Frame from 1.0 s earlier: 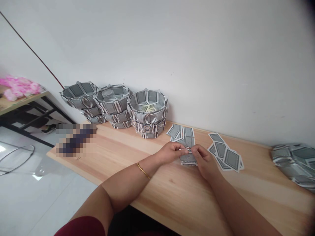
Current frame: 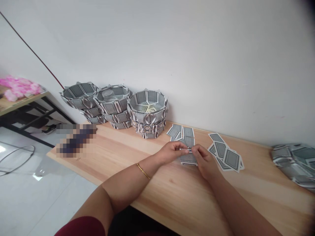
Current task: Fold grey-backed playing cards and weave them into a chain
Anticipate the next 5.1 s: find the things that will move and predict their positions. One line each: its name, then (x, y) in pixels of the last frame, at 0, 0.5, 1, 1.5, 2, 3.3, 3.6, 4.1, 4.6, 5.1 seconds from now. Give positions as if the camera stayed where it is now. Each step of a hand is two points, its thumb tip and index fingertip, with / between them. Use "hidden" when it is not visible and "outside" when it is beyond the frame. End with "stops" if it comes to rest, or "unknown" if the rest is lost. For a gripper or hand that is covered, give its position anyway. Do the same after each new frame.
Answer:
folded grey-backed playing card piece: (188, 157) (189, 157) (189, 157) (189, 158) (189, 158) (181, 154) (181, 154) (183, 156) (185, 150) (187, 155)
left hand: (191, 152)/(188, 151) (191, 152)/(188, 151) (191, 152)/(188, 152) (191, 152)/(187, 153) (191, 152)/(188, 152) (185, 144)/(181, 149) (185, 143)/(181, 149) (188, 147)/(184, 154) (186, 146)/(185, 153) (189, 150)/(184, 156)
right hand: (192, 149)/(193, 156) (192, 149)/(193, 156) (193, 149)/(193, 156) (193, 149)/(193, 156) (192, 149)/(193, 156) (185, 155)/(189, 160) (185, 155)/(189, 160) (186, 153)/(190, 160) (190, 149)/(194, 157) (191, 148)/(192, 156)

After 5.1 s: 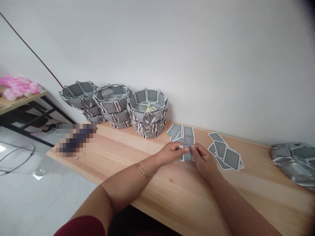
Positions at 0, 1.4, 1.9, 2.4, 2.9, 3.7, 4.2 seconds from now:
left hand: (189, 149)/(184, 155) (189, 149)/(184, 154) (188, 148)/(182, 152) (186, 143)/(183, 152) (188, 146)/(180, 153) (188, 147)/(181, 153) (189, 148)/(182, 155)

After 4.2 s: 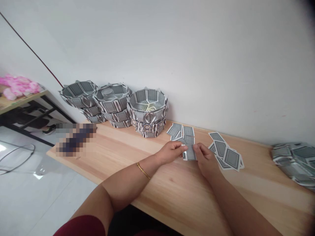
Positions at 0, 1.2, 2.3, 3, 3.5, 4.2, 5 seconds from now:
left hand: (189, 148)/(182, 154) (188, 146)/(182, 155) (190, 152)/(184, 155) (191, 151)/(183, 155) (187, 146)/(183, 155) (191, 154)/(185, 156) (191, 154)/(184, 156)

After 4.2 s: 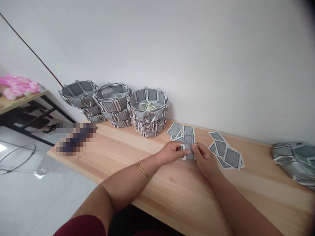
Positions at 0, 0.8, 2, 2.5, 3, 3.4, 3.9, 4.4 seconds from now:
left hand: (192, 153)/(185, 155) (191, 153)/(184, 155) (188, 145)/(181, 153) (189, 146)/(184, 152) (188, 145)/(185, 148) (190, 149)/(185, 152) (188, 146)/(185, 147) (186, 144)/(185, 141)

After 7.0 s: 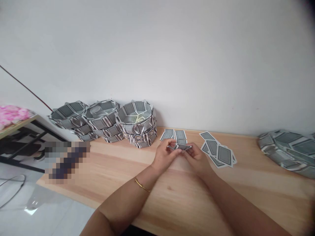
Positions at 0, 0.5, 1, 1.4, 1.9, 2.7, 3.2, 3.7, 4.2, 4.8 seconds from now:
folded grey-backed playing card piece: (181, 147) (178, 147) (178, 148) (176, 147) (174, 150) (177, 146) (176, 152) (176, 160) (180, 159) (176, 159)
left hand: (180, 150)/(176, 143) (177, 150)/(174, 145) (174, 149)/(176, 143) (173, 148)/(175, 144) (173, 147)/(166, 152) (174, 147)/(174, 147) (173, 146)/(170, 149) (177, 152)/(174, 156) (176, 152)/(178, 151) (175, 150)/(173, 154)
right hand: (181, 151)/(182, 149) (181, 152)/(183, 153) (178, 153)/(179, 149) (181, 150)/(179, 147) (177, 148)/(180, 153) (181, 145)/(182, 151) (180, 149)/(186, 157) (178, 153)/(187, 161) (182, 150)/(188, 159) (178, 152)/(185, 161)

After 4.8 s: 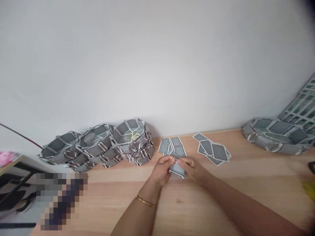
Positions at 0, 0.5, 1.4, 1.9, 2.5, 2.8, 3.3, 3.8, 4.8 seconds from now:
folded grey-backed playing card piece: (177, 168) (176, 166) (178, 166) (179, 164) (177, 166) (177, 167) (176, 162) (178, 164) (180, 165)
left hand: (175, 160)/(174, 164) (172, 156)/(176, 160) (175, 157)/(179, 160) (175, 157)/(180, 159) (175, 158)/(178, 162) (175, 157)/(178, 161) (170, 153)/(177, 154) (176, 159)/(178, 161) (176, 159)/(180, 161)
right hand: (178, 161)/(187, 169) (179, 157)/(183, 167) (179, 157)/(186, 165) (181, 154)/(186, 164) (178, 158)/(186, 165) (179, 158)/(186, 165) (180, 154)/(186, 164) stops

